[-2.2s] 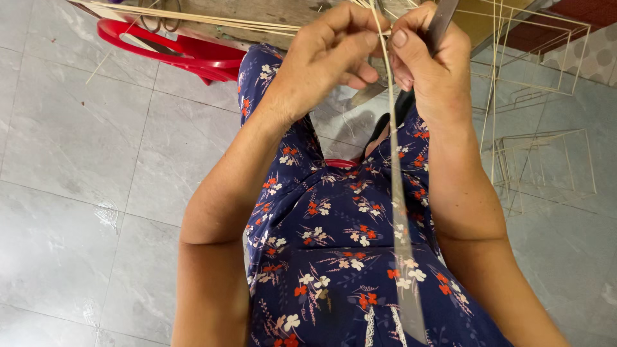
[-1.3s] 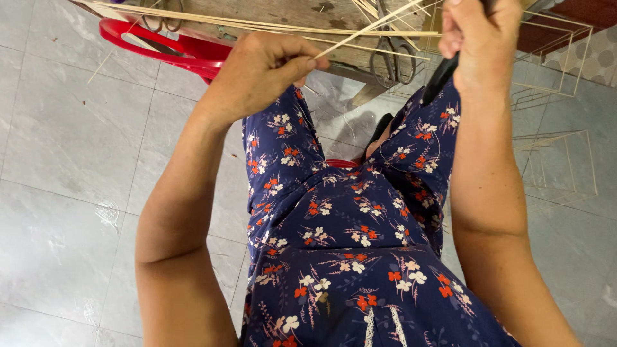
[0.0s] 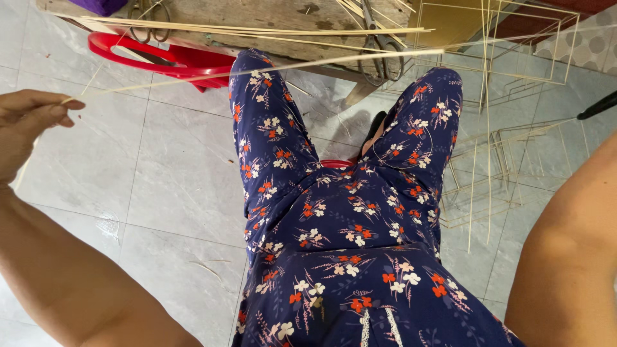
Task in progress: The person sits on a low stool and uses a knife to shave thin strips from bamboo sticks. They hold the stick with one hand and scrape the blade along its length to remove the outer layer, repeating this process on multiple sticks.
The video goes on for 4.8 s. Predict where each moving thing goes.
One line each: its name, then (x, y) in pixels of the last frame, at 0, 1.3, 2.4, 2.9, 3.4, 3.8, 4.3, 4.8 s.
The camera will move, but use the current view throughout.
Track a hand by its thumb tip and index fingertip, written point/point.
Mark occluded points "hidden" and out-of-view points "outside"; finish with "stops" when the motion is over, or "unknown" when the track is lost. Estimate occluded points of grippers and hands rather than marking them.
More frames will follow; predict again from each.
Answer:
black-handled knife: (603, 104) (583, 102) (427, 135) (396, 106) (345, 139) (363, 127) (396, 119) (408, 109)
thin bamboo strip: (251, 71) (42, 87) (291, 111) (322, 128) (330, 126) (333, 133) (314, 153) (319, 150)
thin bamboo sliver: (540, 37) (510, 54) (532, 286) stops
left hand: (64, 109)/(71, 106) (52, 115)/(58, 109) (285, 126)/(294, 117) (276, 173)/(286, 161) (317, 143)/(322, 134) (317, 148)/(320, 148) (284, 171)/(289, 168) (297, 165)/(301, 162)
right hand: (570, 26)/(575, 28) (473, 93)/(477, 63) (402, 130)/(406, 127) (396, 93)/(376, 57) (336, 148)/(326, 119) (352, 132)/(350, 117) (385, 120)/(382, 104) (399, 110)/(399, 90)

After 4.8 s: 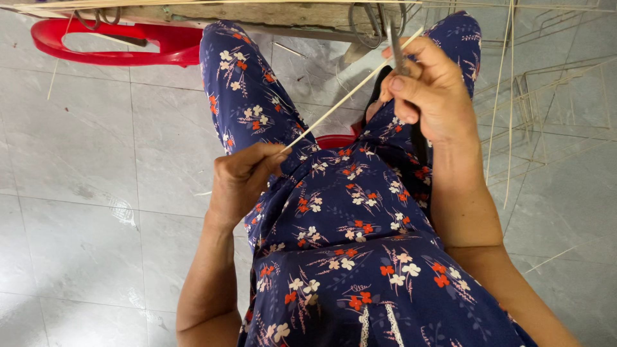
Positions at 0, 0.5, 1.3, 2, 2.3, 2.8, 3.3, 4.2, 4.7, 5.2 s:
black-handled knife: (403, 77) (398, 104) (337, 116) (422, 70) (417, 79) (354, 109) (368, 162) (368, 106) (362, 101) (359, 99)
thin bamboo strip: (304, 135) (279, 102) (314, 114) (285, 145) (253, 108) (245, 97) (282, 91) (348, 79) (373, 74) (346, 84)
left hand: (281, 155)/(286, 150) (259, 131)/(270, 130) (306, 128)/(310, 122) (263, 161)/(271, 158) (247, 126)/(261, 117) (190, 21)/(180, 17) outside (313, 89)/(323, 77) (320, 113)/(321, 102) (293, 138)/(303, 138)
right hand: (392, 79)/(391, 54) (389, 90)/(375, 44) (334, 122)/(322, 98) (418, 58)/(415, 38) (419, 71)/(434, 18) (352, 118)/(339, 87) (370, 170)/(341, 151) (369, 88)/(342, 69) (357, 101)/(342, 78) (354, 99)/(346, 79)

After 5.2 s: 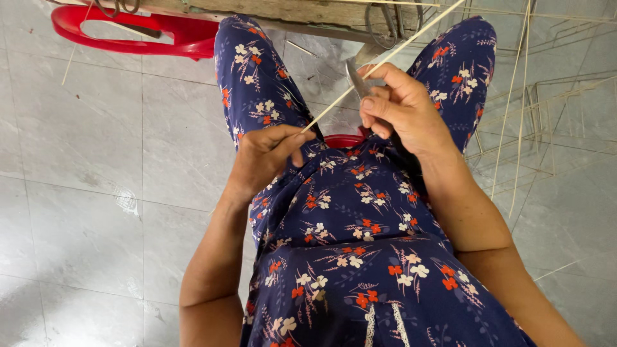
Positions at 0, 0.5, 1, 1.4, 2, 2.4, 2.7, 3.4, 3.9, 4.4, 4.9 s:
black-handled knife: (368, 99) (397, 80) (457, 56) (505, 47) (531, 60) (438, 91) (356, 115) (351, 129) (402, 116) (437, 113) (588, 125)
thin bamboo strip: (357, 85) (337, 98) (339, 98) (342, 100) (341, 82) (237, 61) (253, 75) (317, 115) (319, 92) (448, 92) outside
left hand: (301, 136)/(311, 136) (263, 163)/(271, 160) (230, 176)/(237, 169) (213, 185)/(220, 175) (205, 184)/(207, 172) (209, 141)/(213, 130) (237, 118)/(246, 112) (340, 120)/(327, 99) (319, 100)/(316, 97) (364, 138)/(368, 129) (274, 77)/(272, 55)
right hand: (364, 99)/(357, 79) (391, 74)/(386, 54) (451, 40)/(448, 25) (505, 16)/(503, 2) outside (436, 79)/(430, 28) (350, 115)/(343, 101) (349, 141)/(346, 98) (387, 124)/(391, 116) (406, 108)/(399, 102) outside

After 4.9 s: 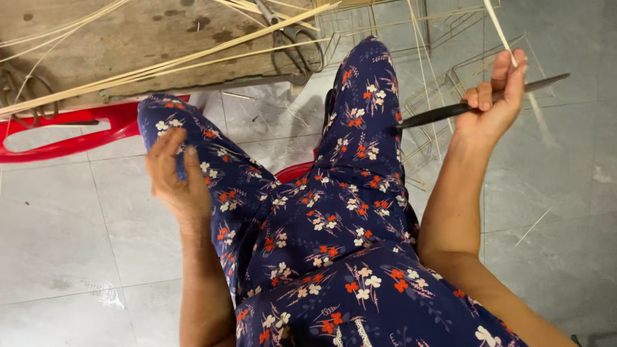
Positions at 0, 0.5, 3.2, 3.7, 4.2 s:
black-handled knife: (482, 100) (420, 70) (328, 139) (322, 143) (279, 106)
thin bamboo strip: (511, 56) (434, 31) hidden hidden hidden
left hand: (191, 147)/(182, 130) (222, 148)/(224, 139) unknown
right hand: (527, 69)/(519, 57) (446, 41)/(441, 35) (311, 114)/(299, 116) (305, 117)/(291, 122) (267, 102)/(251, 68)

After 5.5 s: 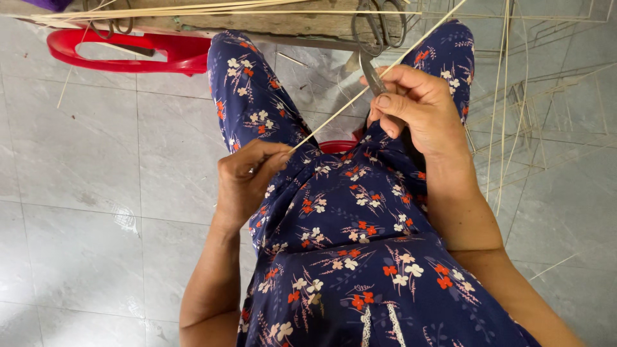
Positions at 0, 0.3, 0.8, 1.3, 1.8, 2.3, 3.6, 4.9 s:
black-handled knife: (381, 94) (372, 106) (384, 96) (378, 101) (402, 85) (413, 88) (352, 121) (404, 92)
thin bamboo strip: (333, 118) (338, 115) (338, 116) (346, 115) (327, 130) (310, 146) (321, 113) (316, 131)
left hand: (285, 154)/(289, 149) (303, 156)/(306, 139) (293, 153)/(299, 148) (319, 145)/(326, 131) (288, 161)/(296, 154) (267, 176)/(274, 169) (308, 123)/(315, 116) (273, 166)/(277, 163)
right hand: (374, 99)/(365, 81) (367, 107)/(358, 89) (380, 97)/(375, 77) (377, 101)/(372, 80) (400, 83)/(396, 69) (409, 78)/(406, 62) (352, 122)/(336, 88) (400, 86)/(396, 57)

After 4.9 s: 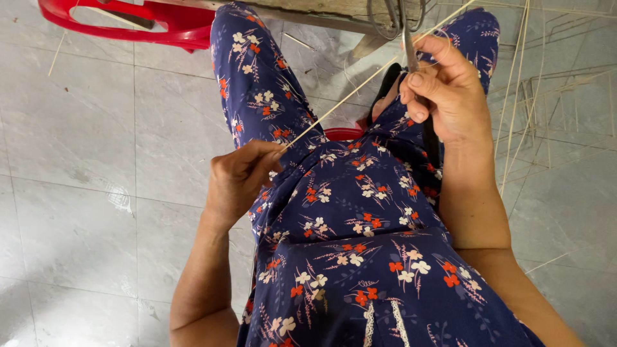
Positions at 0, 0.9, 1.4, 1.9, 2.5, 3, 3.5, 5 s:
black-handled knife: (417, 82) (365, 102) (362, 104) (365, 100) (365, 77) (362, 83) (371, 99) (425, 82)
thin bamboo strip: (323, 118) (173, 83) hidden hidden (289, 27) (376, 31) (323, 45) (251, 54)
left hand: (277, 152)/(281, 149) (159, 64)/(171, 64) unknown
right hand: (413, 75)/(412, 45) (365, 106)/(353, 77) (360, 110)/(349, 84) (361, 106)/(349, 68) (360, 84)/(363, 2) (354, 83)/(342, 32) (361, 105)/(353, 58) (423, 86)/(431, 52)

